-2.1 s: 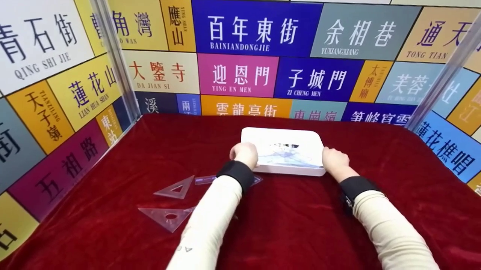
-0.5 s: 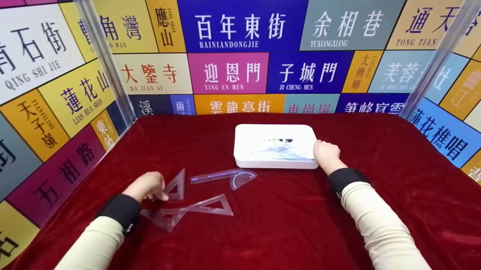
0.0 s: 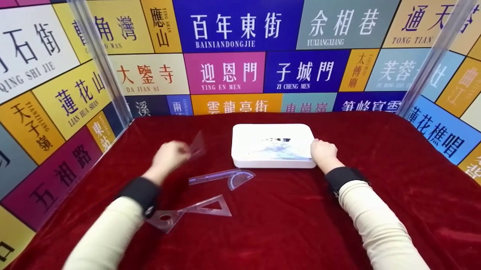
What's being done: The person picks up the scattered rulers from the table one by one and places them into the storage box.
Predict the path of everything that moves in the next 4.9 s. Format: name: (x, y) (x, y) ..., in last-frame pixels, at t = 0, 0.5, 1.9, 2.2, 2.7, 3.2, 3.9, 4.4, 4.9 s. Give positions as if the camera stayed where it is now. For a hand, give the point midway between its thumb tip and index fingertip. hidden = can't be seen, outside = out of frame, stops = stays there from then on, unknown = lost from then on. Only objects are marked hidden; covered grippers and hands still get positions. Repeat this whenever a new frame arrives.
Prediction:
small clear triangle ruler: (196, 147) (265, 147) hidden hidden hidden hidden hidden hidden hidden
long clear purple set square: (213, 207) (213, 207) (213, 207) (213, 207) (217, 208) (216, 209) (256, 152) (279, 149) (279, 150)
left hand: (196, 153) (259, 142) (227, 178) (214, 206) (211, 207) (210, 206) (247, 150) (270, 143) (271, 150)

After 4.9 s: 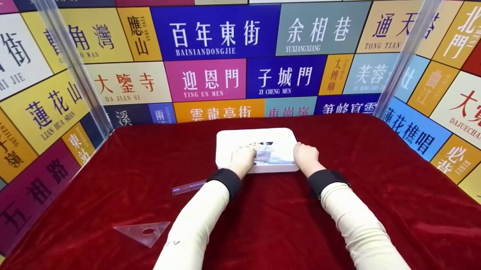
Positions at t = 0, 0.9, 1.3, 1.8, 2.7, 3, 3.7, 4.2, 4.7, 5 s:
clear purple protractor: (225, 186) (225, 186) (225, 186) (230, 185) (232, 187) (242, 158) (251, 151) (250, 156) (245, 157) (245, 157)
left hand: (255, 155) (229, 166) (222, 187) (226, 187) (225, 188) (236, 164) (242, 145) (242, 152) (229, 133) (199, 146)

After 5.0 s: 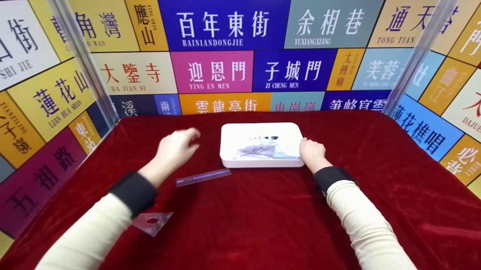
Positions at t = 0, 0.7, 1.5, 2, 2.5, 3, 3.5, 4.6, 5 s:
clear purple straight ruler: (203, 178) (204, 177) (204, 178) (216, 155) (263, 147) (264, 149) (263, 150) hidden hidden
left hand: (204, 138) (190, 180) (188, 181) (201, 159) (251, 144) (253, 148) (252, 153) (160, 214) (158, 219)

